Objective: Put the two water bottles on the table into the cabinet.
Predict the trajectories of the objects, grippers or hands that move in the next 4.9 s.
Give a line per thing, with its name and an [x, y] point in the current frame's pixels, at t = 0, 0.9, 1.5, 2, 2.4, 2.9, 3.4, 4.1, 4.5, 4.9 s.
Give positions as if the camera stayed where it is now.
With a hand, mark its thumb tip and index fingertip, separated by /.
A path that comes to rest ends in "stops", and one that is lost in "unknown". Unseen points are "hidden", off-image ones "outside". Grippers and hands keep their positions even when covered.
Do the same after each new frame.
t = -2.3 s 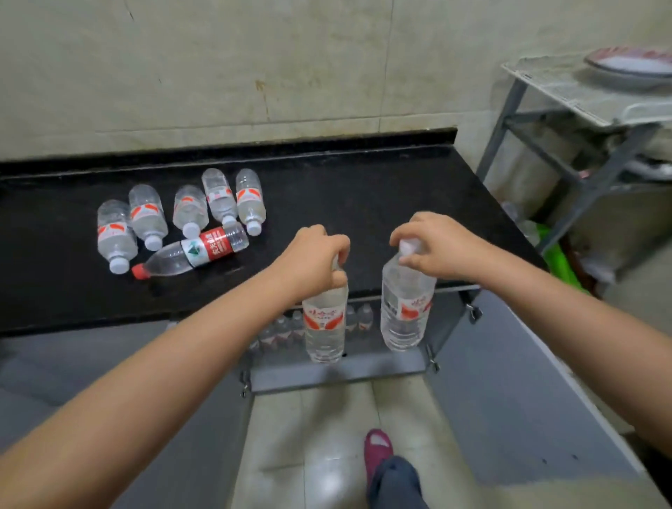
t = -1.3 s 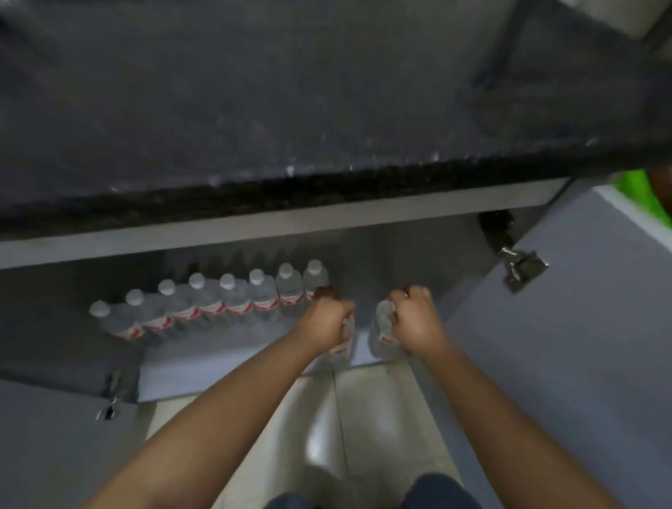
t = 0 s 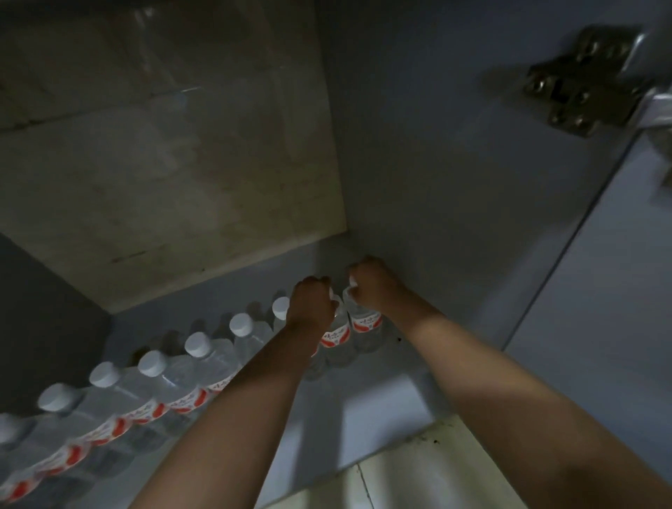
white-capped water bottle: [335, 333] [325, 319] stops
left hand: [334, 294]/[324, 282] [315, 315]/[316, 276] unknown
right hand: [351, 287]/[352, 277] [349, 293]/[347, 261] unknown

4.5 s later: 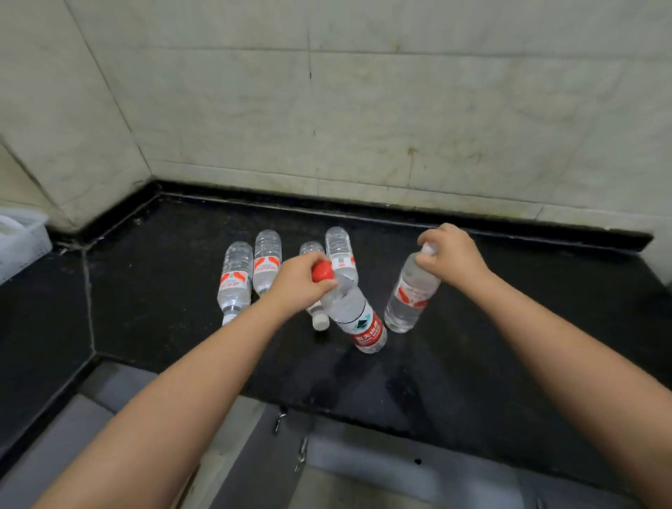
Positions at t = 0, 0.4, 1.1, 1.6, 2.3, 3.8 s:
red-capped water bottle: [354, 314] [371, 312] outside outside [482, 488] [485, 474]
white-capped water bottle: [413, 291] [446, 321] outside outside [502, 498] [505, 475]
left hand: [333, 280]/[327, 263] [377, 277]/[374, 255] [461, 500]/[461, 450] outside [486, 480]/[486, 471] [497, 463]/[497, 440]
right hand: [418, 255]/[418, 243] [433, 270]/[437, 251] outside/[546, 504] outside [514, 494]/[507, 480] [507, 465]/[508, 439]

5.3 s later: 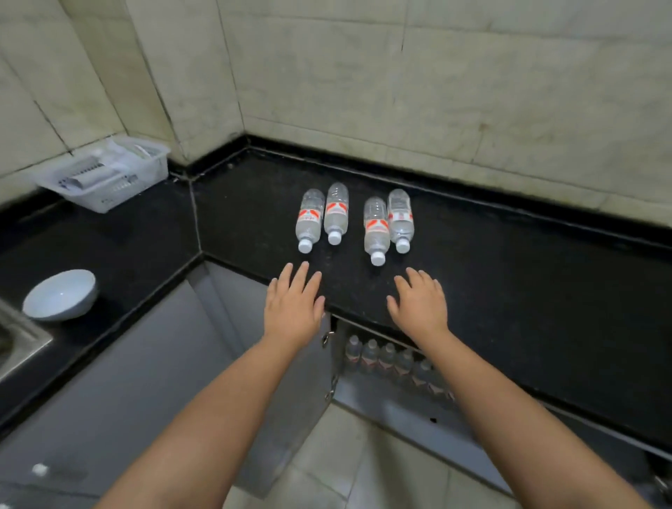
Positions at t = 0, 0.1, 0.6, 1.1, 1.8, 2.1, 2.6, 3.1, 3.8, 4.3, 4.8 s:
white-capped water bottle: [376, 229] [376, 229] [376, 229] [374, 225] [372, 362] [414, 461] [461, 451] [444, 426] [455, 416] [458, 409] [458, 409]
white-capped water bottle: [400, 218] [400, 218] [400, 218] [405, 222] [478, 393] [495, 493] [508, 474] [469, 434] [472, 424] [476, 418] [476, 418]
left hand: [320, 291]/[315, 263] [323, 277]/[319, 252] [378, 281]/[380, 258] [372, 275]/[381, 251] [401, 316]/[404, 299] [438, 429]/[442, 401] [461, 443]/[461, 430] [450, 418]/[453, 408] [465, 404]/[468, 397] [444, 414]/[451, 404] [406, 431]/[399, 410]
right hand: [390, 294]/[398, 272] [391, 279]/[399, 259] [401, 250]/[401, 233] [411, 262]/[411, 249] [472, 327]/[477, 306] [519, 476]/[513, 445] [513, 458]/[513, 450] [472, 426]/[479, 424] [476, 410]/[484, 405] [462, 430]/[472, 418] [437, 463]/[443, 459]

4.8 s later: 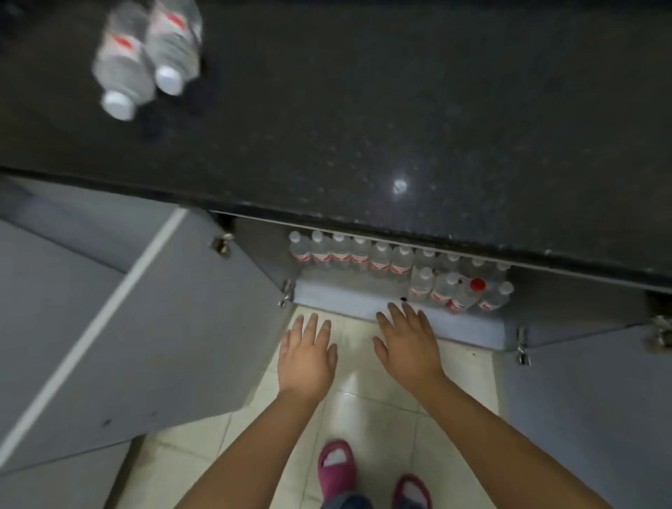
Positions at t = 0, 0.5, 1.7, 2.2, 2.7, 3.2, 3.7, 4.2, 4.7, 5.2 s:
white-capped water bottle: [123, 60] [123, 60] [106, 52] [1, 155] [251, 410] [351, 309] [360, 290] [368, 289] [371, 287] [373, 282]
white-capped water bottle: [173, 40] [173, 40] [169, 32] [132, 156] [356, 441] [388, 320] [391, 293] stops
left hand: [332, 336]/[325, 311] [40, 239]/[33, 192] [98, 89]/[90, 93] outside [246, 366]/[232, 344] [354, 298]/[347, 291] [373, 274]/[368, 261] [369, 279]/[380, 261] [375, 274]/[377, 264] [376, 271]/[379, 253]
right hand: [381, 360]/[391, 350] [191, 249]/[205, 227] [189, 105]/[168, 78] [120, 211]/[111, 180] [343, 416]/[359, 382] [390, 317]/[391, 300] [390, 283]/[392, 271] [392, 283]/[392, 267] [393, 279]/[394, 268] [393, 272]/[393, 257]

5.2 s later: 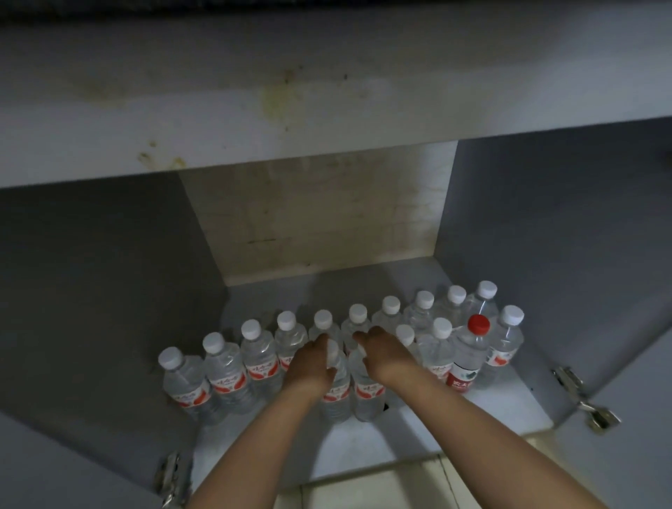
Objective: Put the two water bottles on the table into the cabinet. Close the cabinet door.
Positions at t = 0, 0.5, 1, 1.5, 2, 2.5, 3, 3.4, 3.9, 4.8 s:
white-capped water bottle: [335, 386] [333, 373] [333, 373] [333, 373] [333, 373] [333, 373] [333, 373] [333, 373] hidden hidden
white-capped water bottle: [366, 385] [370, 368] [370, 368] [370, 368] [370, 368] [370, 368] [370, 368] [370, 368] hidden hidden
gray cabinet door: [630, 430] [630, 430] [630, 430] outside outside outside outside outside outside outside
gray cabinet door: outside outside outside outside outside outside outside [36, 459] [72, 394] hidden
left hand: [334, 360]/[327, 331] [331, 422]/[354, 377] unknown
right hand: [361, 352]/[351, 330] [434, 431]/[439, 414] unknown

